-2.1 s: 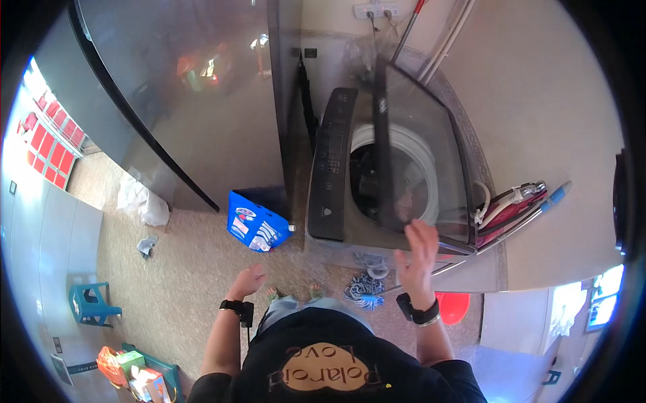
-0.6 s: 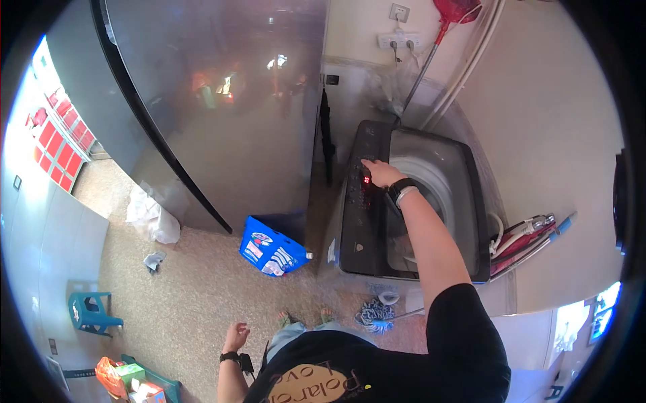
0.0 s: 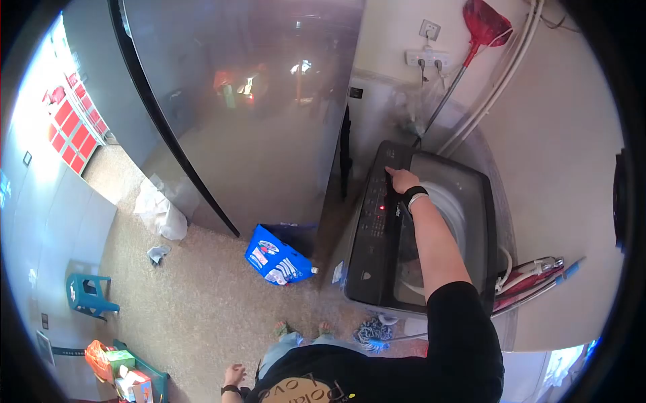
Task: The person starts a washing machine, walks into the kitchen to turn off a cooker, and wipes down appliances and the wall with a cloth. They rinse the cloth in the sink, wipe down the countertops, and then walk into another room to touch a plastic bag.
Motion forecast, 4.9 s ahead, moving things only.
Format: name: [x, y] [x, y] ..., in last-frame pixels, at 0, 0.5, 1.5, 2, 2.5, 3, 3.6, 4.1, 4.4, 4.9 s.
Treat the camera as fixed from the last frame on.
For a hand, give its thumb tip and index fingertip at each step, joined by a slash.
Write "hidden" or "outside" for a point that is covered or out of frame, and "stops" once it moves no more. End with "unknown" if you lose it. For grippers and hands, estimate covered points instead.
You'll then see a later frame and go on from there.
left hand: [243, 368]/[242, 365] [244, 365]/[242, 361] [193, 357]/[195, 355] [109, 285]/[110, 284] [100, 316]/[101, 318] [74, 200]/[75, 201] [87, 147]/[89, 148] [65, 170]/[66, 171] [63, 188]/[64, 190] [50, 222]/[52, 224]
right hand: [395, 178]/[387, 167] [400, 183]/[389, 167] [186, 252]/[181, 247] [213, 257]/[216, 257] [86, 205]/[87, 205] [147, 190]/[150, 190] [100, 130]/[101, 132] [92, 136]/[93, 137] [83, 142]/[84, 143] [47, 197]/[47, 199]

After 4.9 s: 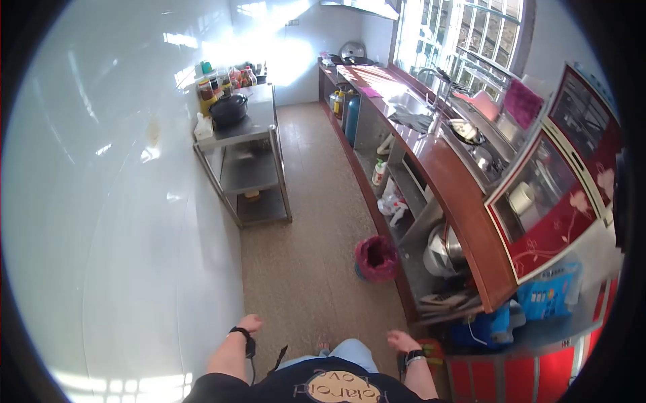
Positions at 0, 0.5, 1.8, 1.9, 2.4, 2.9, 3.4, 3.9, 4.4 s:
left hand: [263, 324]/[260, 324] [332, 187]/[331, 187] [283, 81]/[282, 83] [281, 80]/[279, 82] [272, 85]/[270, 89] [289, 96]/[289, 99] [302, 101]/[303, 104] stops
right hand: [392, 340]/[390, 336] [383, 216]/[384, 217] [284, 67]/[284, 68] [278, 67]/[279, 68] [264, 71]/[267, 70] [268, 70]/[265, 70] [253, 63]/[252, 66] [255, 61]/[255, 63] [268, 77]/[268, 80]

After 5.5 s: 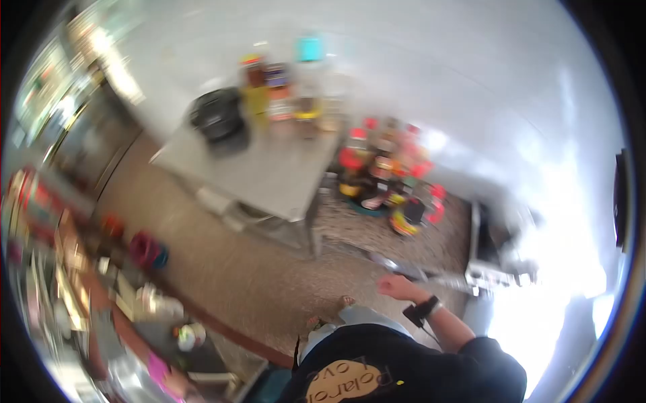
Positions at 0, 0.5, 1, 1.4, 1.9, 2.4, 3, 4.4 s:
silver pressure cooker with black handle: [525, 234] [525, 234] [537, 222] [535, 220] [530, 219] [528, 222] [527, 227] [522, 237]
purple cleaning cloth: [159, 371] [318, 304] [474, 239] [486, 199] [510, 192] [498, 208] [494, 211] [504, 205]
left hand: [176, 368]/[167, 368] [295, 290]/[306, 292] [467, 229]/[466, 227] [482, 193]/[480, 190] [506, 199]/[506, 201] [489, 217]/[495, 214] [483, 217]/[485, 212] [500, 209]/[499, 209]
right hand: [380, 291]/[380, 286] [455, 289]/[453, 286] [506, 244]/[501, 242] [502, 244]/[500, 246] [511, 252]/[500, 248] [511, 251]/[500, 249] [513, 254]/[502, 249] [512, 290]/[504, 288]

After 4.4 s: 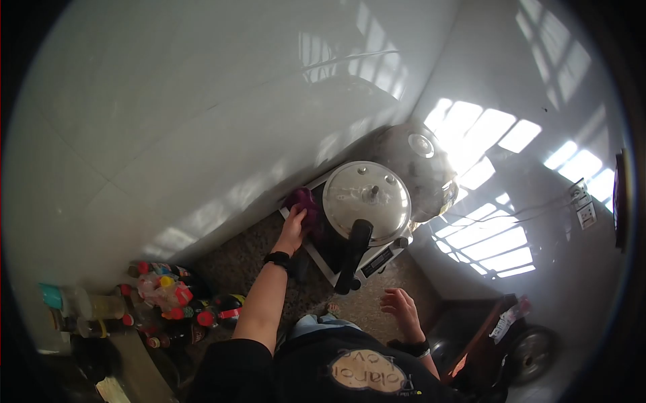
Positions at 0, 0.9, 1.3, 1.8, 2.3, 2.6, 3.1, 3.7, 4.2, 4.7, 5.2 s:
purple cleaning cloth: [304, 206] [340, 172] [342, 198] [341, 186] [349, 213] [345, 173] [350, 205] [324, 245] [396, 231] [402, 201] [401, 202]
left hand: [305, 209]/[307, 206] [335, 183]/[335, 176] [343, 224]/[345, 213] [343, 177]/[339, 167] [345, 225]/[347, 211] [341, 179]/[341, 173] [344, 217]/[348, 205] [306, 236]/[315, 223] [355, 271]/[339, 254] [340, 276]/[329, 251] [318, 275]/[313, 249]
right hand: [398, 292]/[387, 291] [344, 281]/[354, 261] [346, 281]/[357, 260] [349, 282]/[360, 261] [351, 282]/[361, 261] [352, 283]/[361, 261] [347, 280]/[358, 257] [349, 292]/[360, 261] [388, 247]/[398, 225] [409, 193]/[405, 184] [407, 197]/[401, 188]

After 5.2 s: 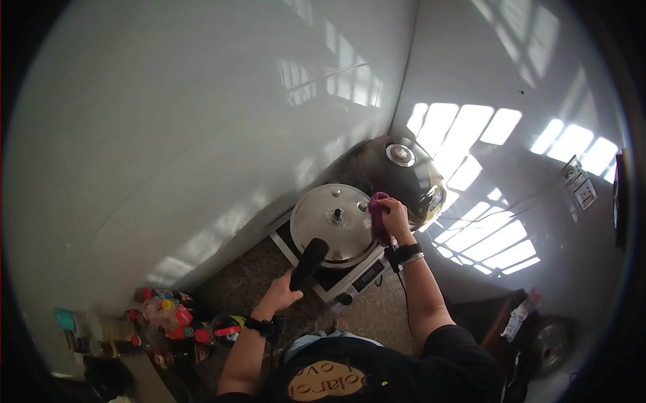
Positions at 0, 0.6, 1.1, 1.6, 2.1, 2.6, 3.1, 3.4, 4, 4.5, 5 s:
purple cleaning cloth: [378, 216] [358, 189] [341, 187] [377, 228] [381, 253] [355, 262] [356, 265] [375, 250] [350, 271] [386, 263] [395, 239]
left hand: [301, 293]/[296, 269] [297, 289]/[293, 266] [299, 291]/[294, 268] [298, 290]/[294, 268] [304, 290]/[296, 268] [306, 292]/[296, 268] [310, 293]/[298, 272] [314, 295]/[296, 271] [291, 340]/[273, 324] [286, 370]/[277, 355] [307, 356]/[297, 344]
right hand: [384, 210]/[377, 202] [362, 183]/[349, 182] [344, 185]/[331, 186] [386, 228]/[377, 217] [389, 241]/[385, 230] [359, 278]/[355, 258] [352, 283]/[351, 263] [374, 266]/[374, 248] [348, 285]/[344, 277] [386, 269]/[387, 259] [400, 246]/[394, 242]

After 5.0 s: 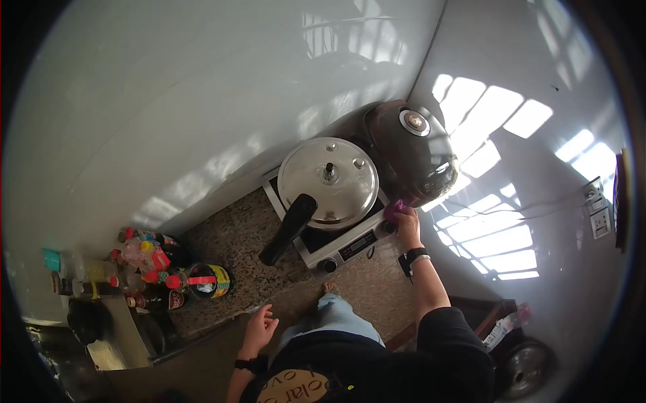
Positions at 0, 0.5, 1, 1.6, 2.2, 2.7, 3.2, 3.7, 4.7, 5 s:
purple cleaning cloth: [395, 212] [386, 202] [266, 335] outside hidden outside outside outside outside hidden
left hand: [277, 320]/[270, 306] [289, 309]/[281, 297] [257, 355]/[248, 342] outside unknown
right hand: [398, 220]/[393, 215] [390, 211]/[384, 205] [277, 331]/[264, 333] outside unknown

